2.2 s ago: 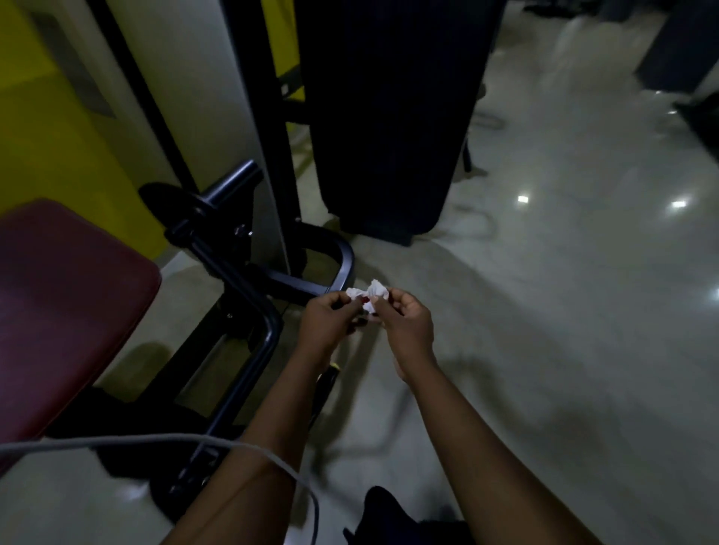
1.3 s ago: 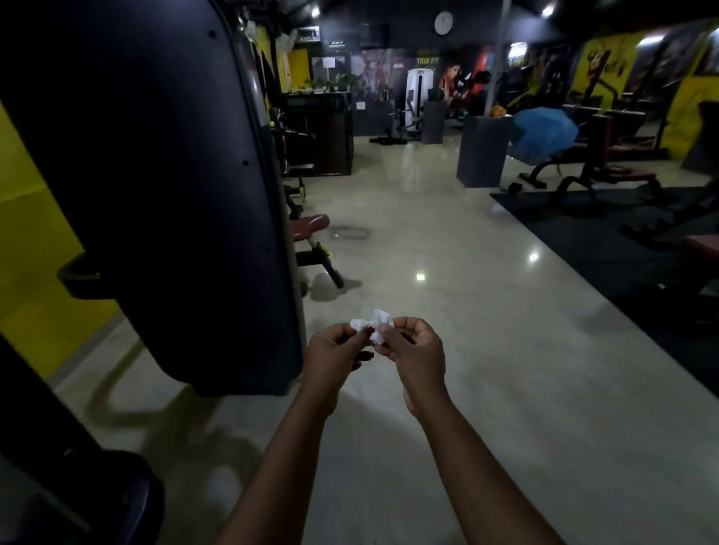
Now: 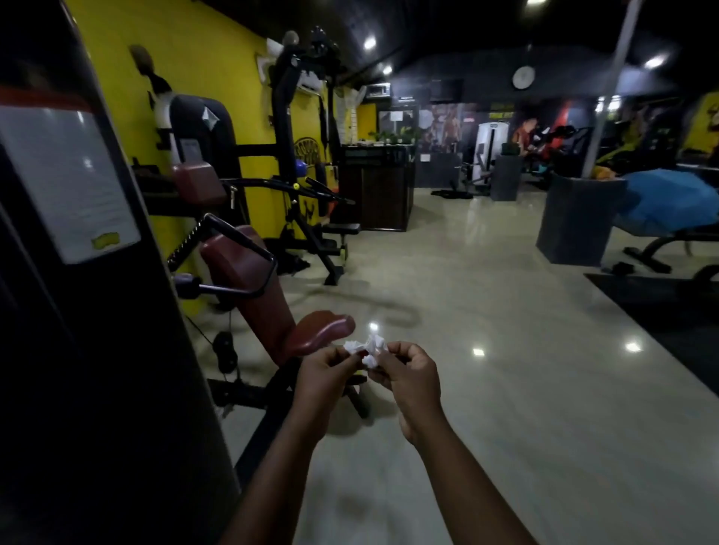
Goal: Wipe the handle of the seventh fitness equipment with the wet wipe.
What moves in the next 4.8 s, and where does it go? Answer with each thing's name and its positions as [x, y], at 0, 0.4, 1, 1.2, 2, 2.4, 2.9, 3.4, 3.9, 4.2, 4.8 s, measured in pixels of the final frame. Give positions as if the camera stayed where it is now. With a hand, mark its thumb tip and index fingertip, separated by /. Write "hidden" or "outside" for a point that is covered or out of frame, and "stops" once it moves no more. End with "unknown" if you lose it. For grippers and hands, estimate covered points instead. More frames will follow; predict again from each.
crumpled white wet wipe: [367, 348] [310, 278] [226, 260] [214, 258] [176, 267] [182, 270] [193, 275] [182, 281] [188, 280] [192, 279] [188, 288]
left hand: [362, 348]/[368, 352] [304, 281]/[307, 282] [214, 269]/[214, 266] [179, 282]/[175, 280] [164, 281]/[170, 276] [172, 283]/[169, 283] [165, 291]/[162, 294] [167, 288]/[154, 296] [167, 288]/[151, 296] [168, 288]/[154, 297] [127, 286]/[136, 307]
right hand: [369, 341]/[376, 347] [308, 275]/[313, 278] [230, 257]/[232, 258] [216, 252]/[216, 251] [189, 284]/[179, 281] [192, 278]/[179, 275] [197, 269]/[188, 266] [187, 280]/[179, 279] [190, 288]/[186, 301] [199, 285]/[194, 289] [189, 296]/[188, 304]

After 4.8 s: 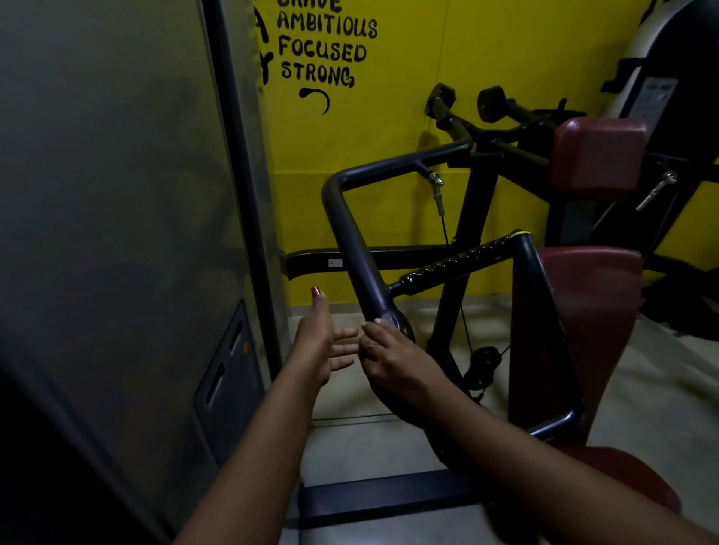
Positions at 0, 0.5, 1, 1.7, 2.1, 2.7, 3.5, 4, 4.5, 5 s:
crumpled white wet wipe: [390, 338] [369, 351] [417, 365] [402, 373] [394, 371] [391, 376] [405, 393] [410, 394] [415, 388] [404, 391]
left hand: [319, 291]/[333, 314] [354, 307]/[357, 319] [380, 314]/[356, 308] [382, 319]/[401, 301] [386, 328]/[411, 318] [380, 354]/[416, 328] [372, 352]/[417, 324] [377, 373]/[419, 360] [378, 375]/[418, 356] [377, 379]/[417, 349]
right hand: [370, 358]/[375, 358] [398, 394]/[387, 369] [399, 381]/[396, 374] [385, 403]/[395, 377] [404, 401]/[391, 368] [410, 355]/[415, 368] [415, 371]/[421, 375] [417, 401]/[414, 396] [413, 381]/[428, 386] [414, 380]/[423, 378]

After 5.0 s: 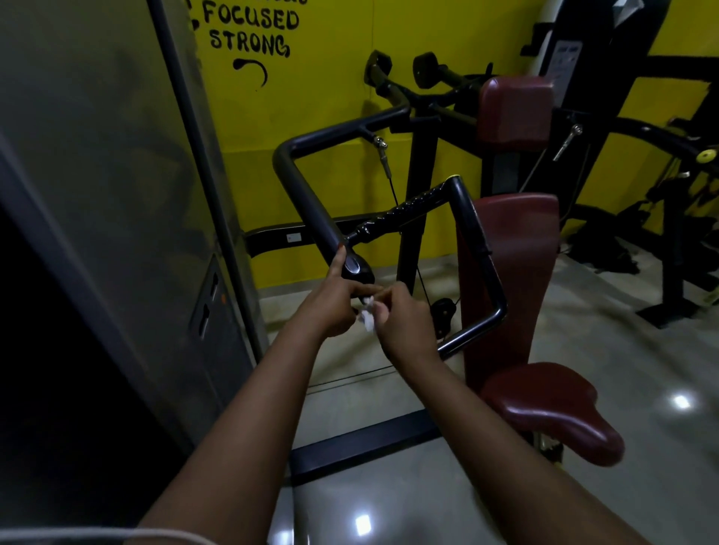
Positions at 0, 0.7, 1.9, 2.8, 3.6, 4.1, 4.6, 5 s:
crumpled white wet wipe: [368, 316] [382, 343] [380, 341] [394, 355] [425, 351] [417, 346] [446, 361] [434, 350]
left hand: [345, 313]/[376, 284] [366, 307]/[381, 306] [359, 315]/[380, 305] [362, 317]/[381, 305] [389, 335]/[399, 322] [398, 339]/[405, 329] [412, 366]/[410, 340] [415, 372]/[409, 341]
right hand: [376, 305]/[383, 304] [385, 345]/[392, 333] [382, 329]/[393, 316] [404, 343]/[413, 343] [428, 344]/[423, 331] [430, 371]/[422, 348] [449, 363]/[461, 351] [421, 367]/[425, 334]

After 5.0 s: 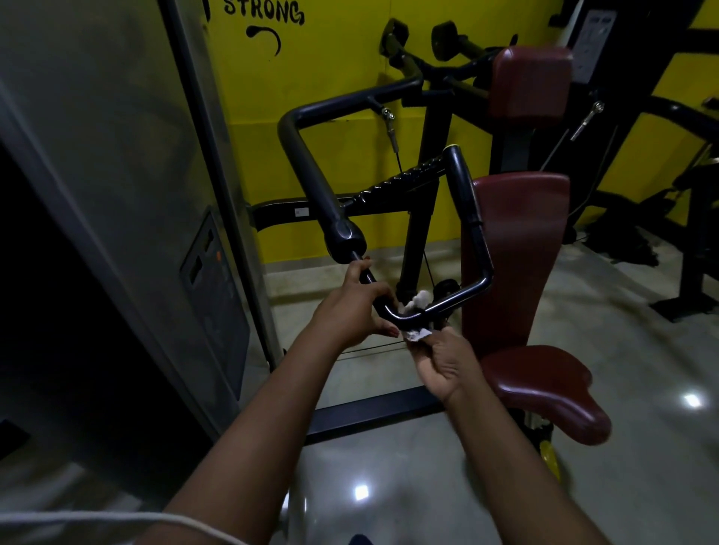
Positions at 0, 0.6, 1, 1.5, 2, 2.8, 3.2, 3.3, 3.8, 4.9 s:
crumpled white wet wipe: [418, 316] [441, 322] [458, 310] [431, 301] [478, 276] [466, 281] [467, 287] [440, 297] [444, 317] [487, 281]
left hand: [397, 334]/[394, 305] [395, 328]/[396, 297] [405, 322]/[399, 308] [405, 323]/[399, 309] [404, 324]/[399, 306] [417, 322]/[406, 309] [411, 319]/[423, 303] [414, 319]/[424, 305] [428, 311]/[420, 305] [438, 310]/[425, 309]
right hand: [404, 331]/[410, 300] [436, 322]/[441, 314] [456, 315]/[461, 308] [438, 318]/[433, 299] [440, 306]/[431, 296] [459, 311]/[452, 287] [457, 317]/[463, 290] [445, 319]/[447, 298] [442, 314]/[456, 299] [502, 291]/[501, 276]

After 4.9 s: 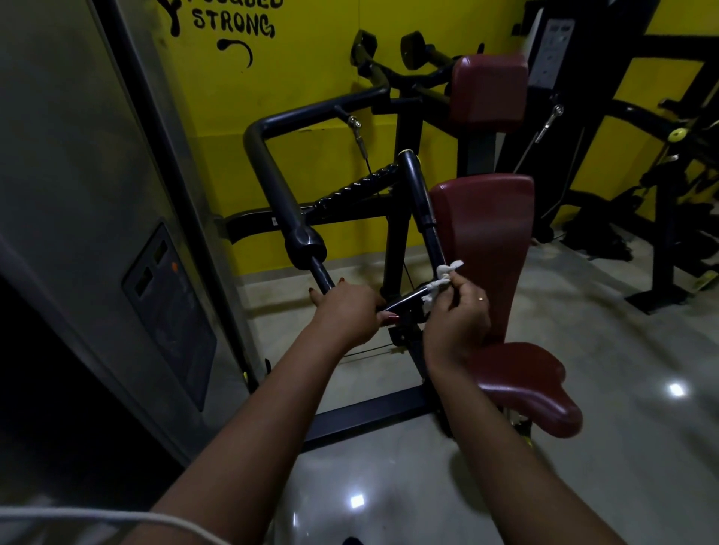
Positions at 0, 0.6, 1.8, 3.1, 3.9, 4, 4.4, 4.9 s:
crumpled white wet wipe: [442, 281] [416, 280] [432, 254] [432, 235] [428, 248] [427, 266] [439, 223] [434, 235]
left hand: [394, 311]/[383, 310] [392, 297]/[387, 293] [427, 282]/[419, 302] [419, 277]/[410, 310] [420, 278]/[403, 311] [420, 277]/[402, 310] [421, 276]/[402, 311] [412, 279]/[404, 310]
right hand: [455, 290]/[454, 275] [418, 302]/[411, 288] [444, 258]/[443, 246] [428, 255]/[429, 236] [417, 254]/[417, 246] [429, 260]/[425, 254] [427, 245]/[421, 234] [434, 256]/[424, 239]

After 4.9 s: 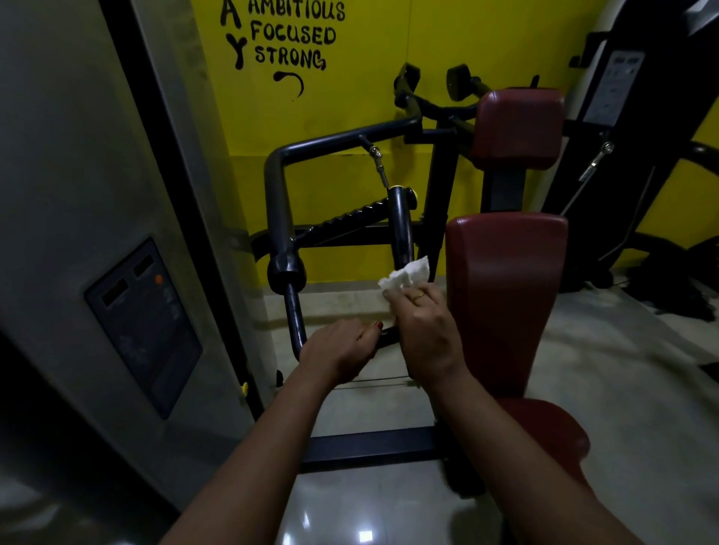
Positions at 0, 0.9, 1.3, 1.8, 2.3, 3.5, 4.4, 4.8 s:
crumpled white wet wipe: [406, 276] [411, 288] [411, 258] [400, 268] [402, 257] [402, 256] [404, 238] [396, 199]
left hand: [378, 319]/[367, 351] [378, 319]/[368, 351] [384, 320]/[384, 353] [385, 323]/[379, 356] [384, 320]/[378, 354] [382, 317]/[377, 349] [396, 320]/[389, 324] [420, 314]/[399, 276]
right hand: [403, 299]/[396, 280] [416, 291]/[418, 279] [403, 289]/[403, 263] [408, 258]/[399, 260] [417, 244]/[405, 253] [412, 243]/[403, 251] [398, 248]/[401, 229] [392, 216]/[392, 200]

